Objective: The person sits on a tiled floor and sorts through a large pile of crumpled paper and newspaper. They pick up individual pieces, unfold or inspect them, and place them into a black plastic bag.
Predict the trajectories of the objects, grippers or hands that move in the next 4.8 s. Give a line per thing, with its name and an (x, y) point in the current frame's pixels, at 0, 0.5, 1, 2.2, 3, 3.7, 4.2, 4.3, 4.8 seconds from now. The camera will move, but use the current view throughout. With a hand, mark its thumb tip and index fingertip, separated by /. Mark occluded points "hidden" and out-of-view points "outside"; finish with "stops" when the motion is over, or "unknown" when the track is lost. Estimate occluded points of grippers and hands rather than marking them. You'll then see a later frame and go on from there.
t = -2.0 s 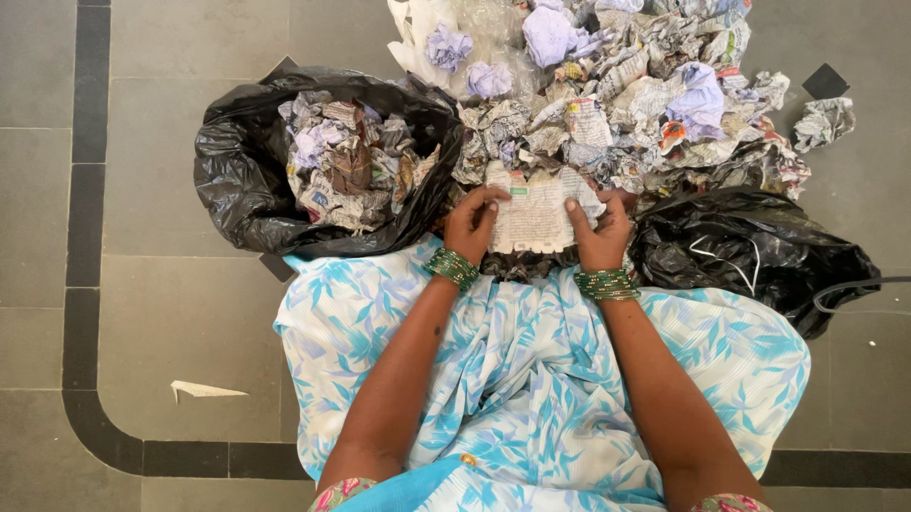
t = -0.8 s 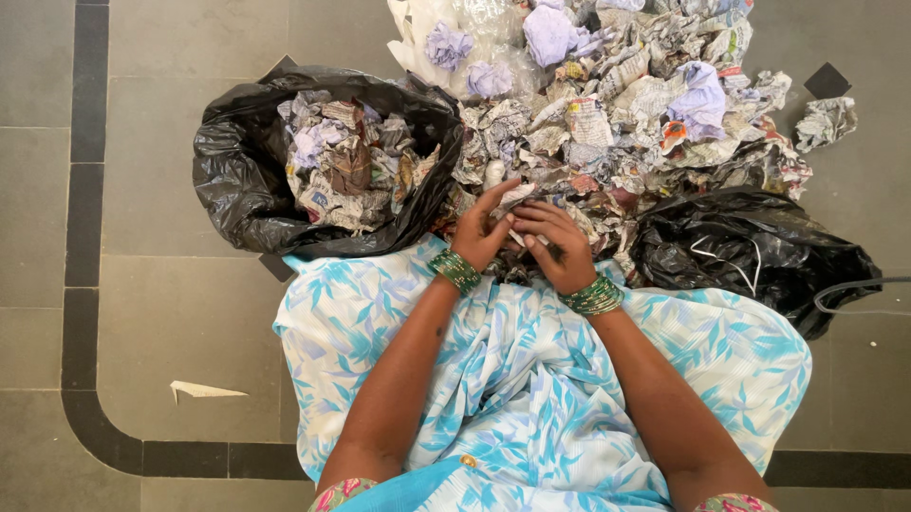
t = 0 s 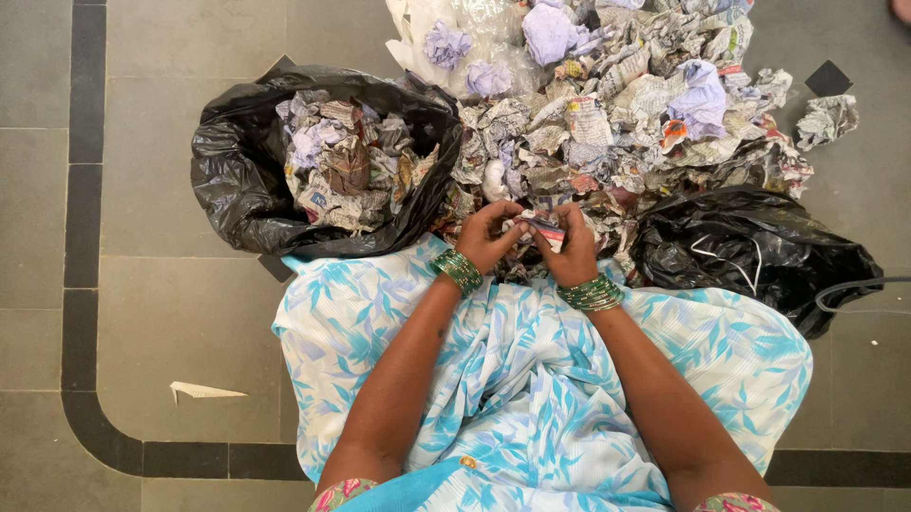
newspaper scrap with green and red print: (541, 226) (511, 222) (529, 226) (514, 221) (518, 220) (511, 214) (437, 182) (405, 176) (303, 189)
left hand: (525, 227)/(524, 211) (504, 217)/(502, 201) (528, 233)/(526, 220) (518, 227)/(522, 211) (523, 226)/(521, 217) (518, 222)/(522, 211) (445, 182)/(447, 179) (412, 173)/(423, 177) (292, 176)/(335, 199)
right hand: (531, 229)/(550, 219) (523, 246)/(527, 219) (540, 232)/(543, 212) (521, 245)/(518, 219) (521, 246)/(520, 207) (530, 235)/(520, 205) (543, 227)/(530, 199) (542, 228)/(531, 201) (556, 223)/(550, 192)

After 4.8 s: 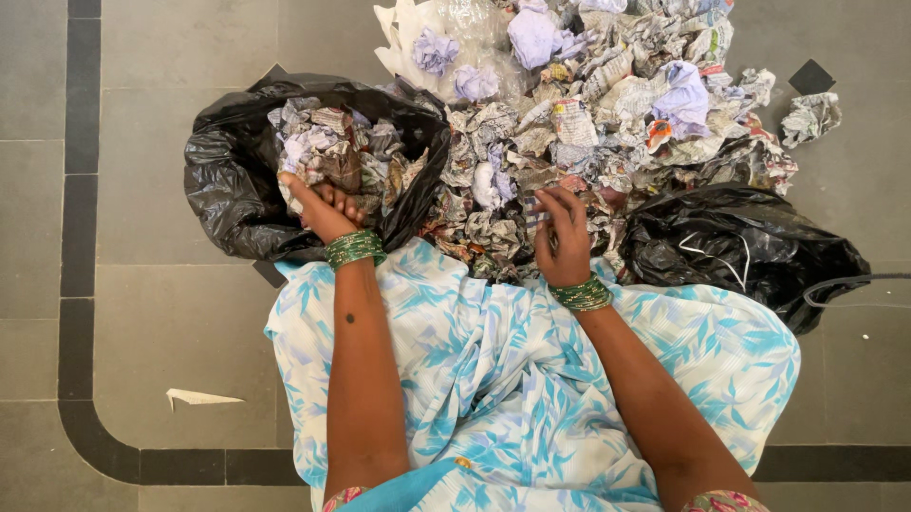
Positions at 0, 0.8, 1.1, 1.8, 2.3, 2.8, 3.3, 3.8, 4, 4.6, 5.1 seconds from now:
larger crumpled newspaper piece: (574, 122) (567, 141) (518, 167) (504, 211) (512, 212) (509, 229) (514, 233) (514, 239) (513, 232) (512, 225) (519, 211)
left hand: (281, 179)/(325, 202) (493, 214)/(503, 207) (469, 193)/(496, 198) (486, 198)/(488, 189) (489, 206)/(492, 208) (506, 225)/(496, 222) (497, 218)/(486, 192) (476, 201)/(494, 215) (499, 217)/(498, 198) (497, 229)/(491, 201) (504, 220)/(510, 215)
right hand: (547, 223)/(540, 192) (564, 203)/(571, 161) (528, 237)/(522, 209) (527, 224)/(536, 200) (536, 216)/(540, 206) (523, 222)/(529, 203) (549, 214)/(544, 191) (546, 219)/(529, 213) (558, 215)/(529, 209) (528, 230)/(540, 213) (515, 233)/(525, 203)

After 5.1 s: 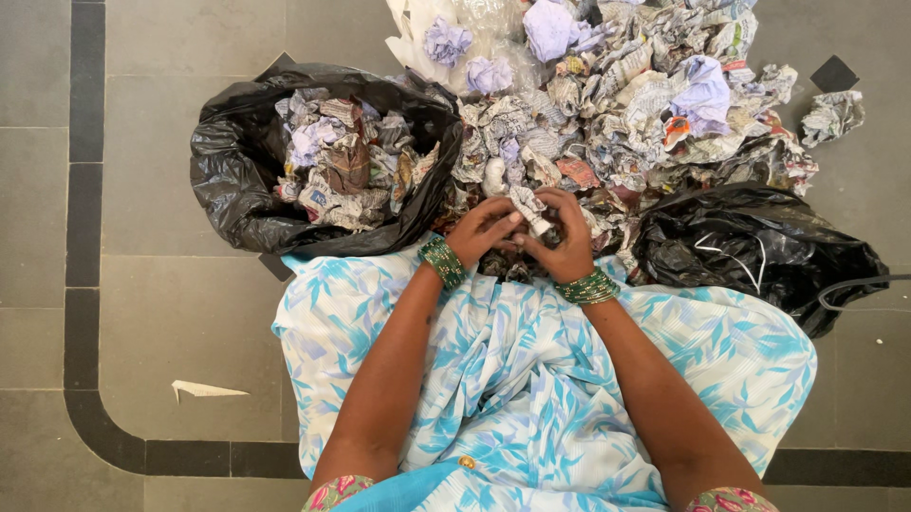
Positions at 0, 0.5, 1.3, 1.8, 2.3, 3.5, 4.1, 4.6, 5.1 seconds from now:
larger crumpled newspaper piece: (530, 210) (515, 216) (515, 225) (522, 215) (519, 218) (512, 215) (522, 223) (518, 225) (515, 228)
left hand: (514, 219)/(520, 214) (519, 221)/(522, 199) (506, 220)/(502, 212) (502, 221)/(517, 205) (521, 231)/(528, 194) (516, 220)/(510, 210) (523, 227)/(519, 201) (525, 224)/(536, 213) (517, 229)/(527, 207)
right hand: (525, 232)/(536, 202) (525, 228)/(523, 216) (529, 233)/(522, 220) (535, 227)/(540, 213) (539, 224)/(532, 207) (517, 233)/(522, 197) (528, 228)/(525, 207) (542, 228)/(543, 232) (505, 241)/(504, 205)

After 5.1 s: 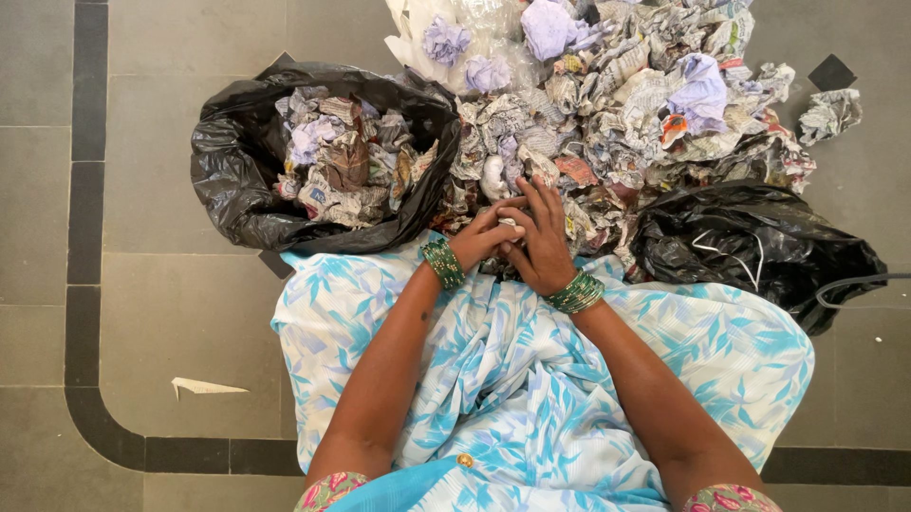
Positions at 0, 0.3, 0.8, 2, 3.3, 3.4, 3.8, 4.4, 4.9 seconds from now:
larger crumpled newspaper piece: (514, 228) (473, 197) hidden hidden hidden hidden hidden hidden hidden
orange and white wrapper: (673, 128) (673, 128) (673, 128) (665, 136) (677, 126) (633, 147) (509, 219) (383, 154) (389, 162)
left hand: (516, 229)/(526, 206) (490, 191)/(497, 205) (324, 130)/(357, 172) (315, 159)/(276, 139) (393, 155)/(394, 134) (423, 168)/(420, 145) (507, 229)/(514, 203) (369, 149)/(366, 146) (376, 158)/(378, 131)
right hand: (504, 240)/(503, 204) (508, 237)/(522, 186) (533, 219)/(539, 181) (673, 164)/(677, 133) (679, 146)/(682, 126) (640, 163)/(640, 149) (512, 230)/(518, 211) (540, 214)/(530, 197) (545, 212)/(549, 178)

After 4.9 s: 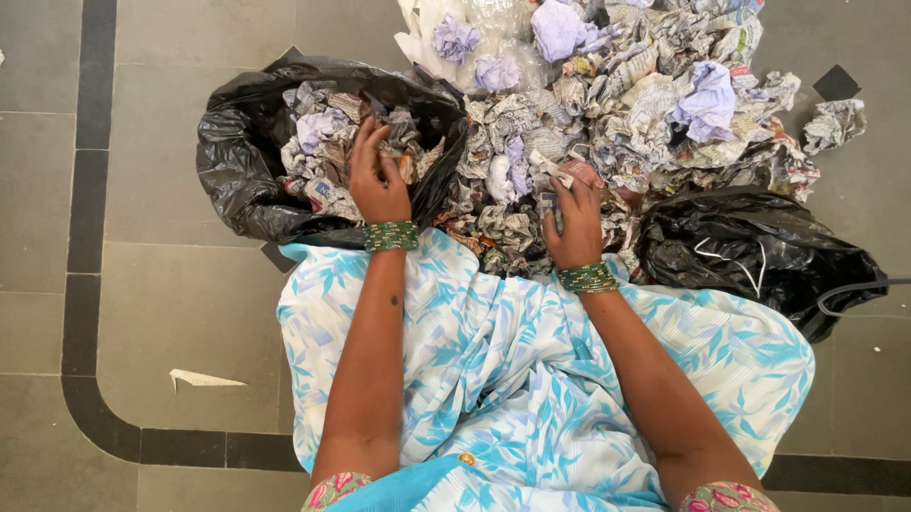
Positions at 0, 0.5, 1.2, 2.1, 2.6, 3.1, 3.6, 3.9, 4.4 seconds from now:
small whitish newspaper scrap: (549, 169) (532, 205) (525, 217) (512, 219) (525, 216) (532, 212) (542, 200) (534, 212) (536, 195)
left hand: (382, 155)/(384, 128) (520, 218)/(506, 200) (515, 222)/(515, 208) (493, 195)/(495, 193) (499, 195)/(495, 192) (495, 196)/(489, 189) (515, 206)/(505, 183) (519, 212)/(522, 202) (520, 213)/(523, 199)
right hand: (548, 213)/(554, 179) (551, 222)/(549, 210) (545, 221)/(542, 218) (533, 221)/(532, 200) (546, 214)/(557, 186) (542, 216)/(574, 176) (553, 209)/(581, 177) (541, 223)/(550, 215) (555, 217)/(551, 209)

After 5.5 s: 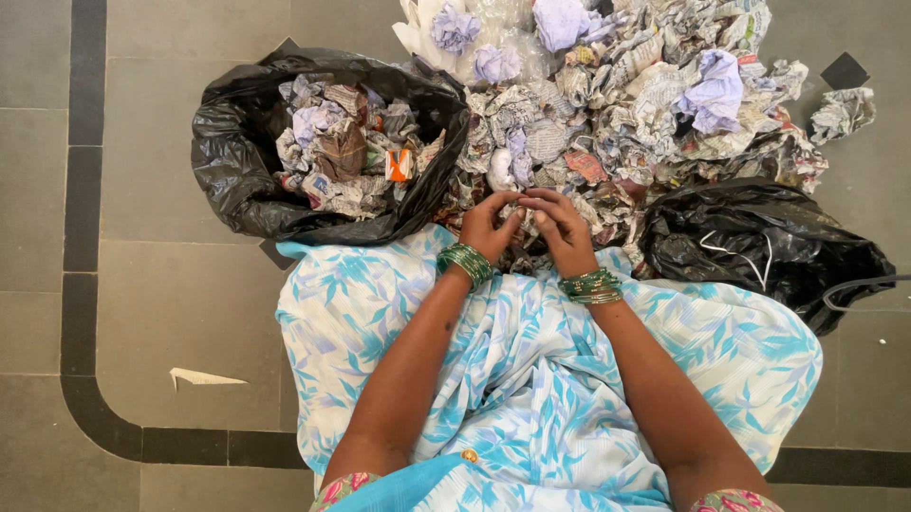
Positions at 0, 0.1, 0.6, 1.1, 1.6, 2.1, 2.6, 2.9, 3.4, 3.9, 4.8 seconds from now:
small whitish newspaper scrap: (521, 210) (524, 218) (530, 210) (538, 212) (529, 210) (529, 210) (526, 212) (488, 186) hidden hidden hidden
newspaper piece with large blue letters: hidden hidden hidden hidden hidden (559, 199) (559, 199) (559, 199) (559, 199) (558, 194) (523, 184)
left hand: (521, 213)/(520, 195) (523, 214)/(523, 195) (522, 211)/(524, 203) (528, 213)/(527, 208) (523, 216)/(524, 201) (523, 212)/(527, 199) (530, 215)/(526, 200) (492, 182)/(491, 170) (385, 167)/(377, 144) (500, 206)/(504, 181) (473, 184)/(469, 171)
right hand: (536, 218)/(526, 206) (533, 219)/(532, 199) (543, 222)/(542, 207) (536, 218)/(550, 209) (534, 218)/(537, 198) (533, 219)/(536, 206) (533, 222)/(536, 209) (550, 207)/(564, 180) (557, 226)/(573, 175) (548, 211)/(578, 173) (571, 199)/(580, 176)

